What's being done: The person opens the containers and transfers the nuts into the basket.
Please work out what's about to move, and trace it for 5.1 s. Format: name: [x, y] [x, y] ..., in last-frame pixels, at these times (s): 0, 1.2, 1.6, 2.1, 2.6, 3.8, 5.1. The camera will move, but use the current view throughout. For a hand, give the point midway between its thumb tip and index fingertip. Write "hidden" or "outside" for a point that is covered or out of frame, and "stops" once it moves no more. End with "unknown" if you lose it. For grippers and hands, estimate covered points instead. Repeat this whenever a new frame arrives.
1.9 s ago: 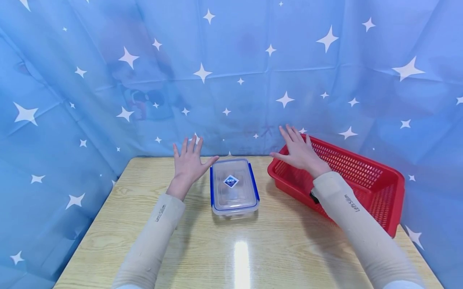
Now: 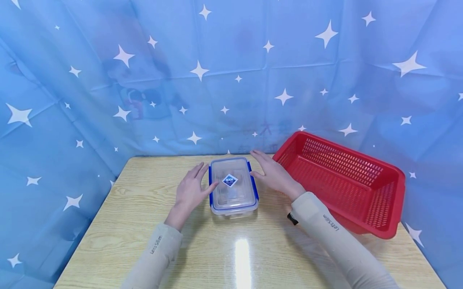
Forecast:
left hand: [218, 173] [221, 183] stops
right hand: [256, 163] [250, 174] [252, 176] [253, 177] [254, 176] [256, 176] [258, 177]

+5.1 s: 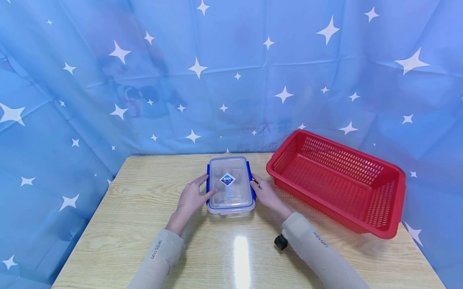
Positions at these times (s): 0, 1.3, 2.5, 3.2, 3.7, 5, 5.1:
right hand: [257, 176] [260, 181] [255, 184] [252, 186] stops

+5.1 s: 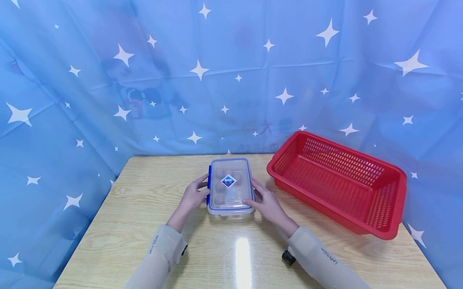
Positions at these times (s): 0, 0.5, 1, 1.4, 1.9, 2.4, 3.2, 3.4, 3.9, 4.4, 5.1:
clear plastic lid with blue seal: [231, 184] [231, 184] [231, 184] [231, 184] [231, 184] [231, 183] [229, 176] [228, 172] [224, 163] [221, 157] [216, 167]
left hand: [214, 182] [212, 186] [212, 182] [215, 186] [216, 187] [216, 186] [212, 178] [211, 175] [205, 164] [200, 161] [195, 167]
right hand: [252, 189] [254, 189] [253, 189] [254, 188] [253, 188] [253, 186] [253, 180] [253, 176] [252, 167] [253, 161] [249, 168]

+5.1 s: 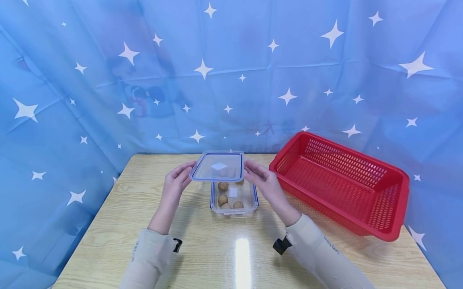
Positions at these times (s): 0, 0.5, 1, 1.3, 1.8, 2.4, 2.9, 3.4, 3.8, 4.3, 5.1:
clear plastic lid with blue seal: [219, 166] [206, 170] [188, 176] [180, 181] [176, 189] [176, 197] stops
left hand: [198, 166] [186, 173] [170, 181] [161, 187] [157, 195] [159, 203] [161, 194] [176, 183] [193, 183] [213, 188] [222, 197]
right hand: [252, 167] [237, 175] [219, 180] [209, 184] [199, 192] [197, 201] [194, 198] [211, 180] [225, 177] [228, 179] [224, 188]

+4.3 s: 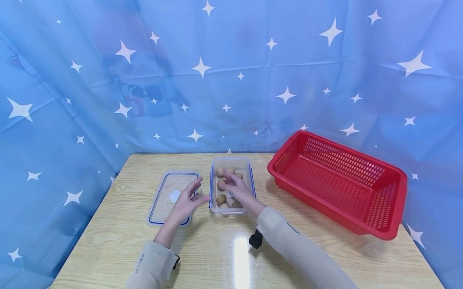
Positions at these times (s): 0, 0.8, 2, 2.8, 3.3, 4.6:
brown walnut: [221, 185] [219, 190] [223, 175] [250, 144] [275, 133] [302, 145]
left hand: [211, 188] [221, 196] [224, 193] stops
right hand: [227, 179] [222, 188] [228, 173] [256, 142] [279, 131] [310, 143]

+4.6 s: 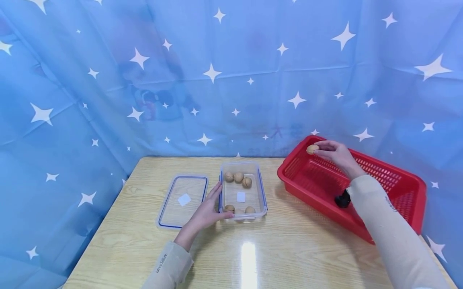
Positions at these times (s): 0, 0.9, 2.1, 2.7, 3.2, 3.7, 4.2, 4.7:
brown walnut: [313, 149] [304, 170] [300, 179] stops
right hand: [321, 148] [312, 169] [314, 175] [316, 167] [314, 160] [305, 155] [293, 157] [276, 158]

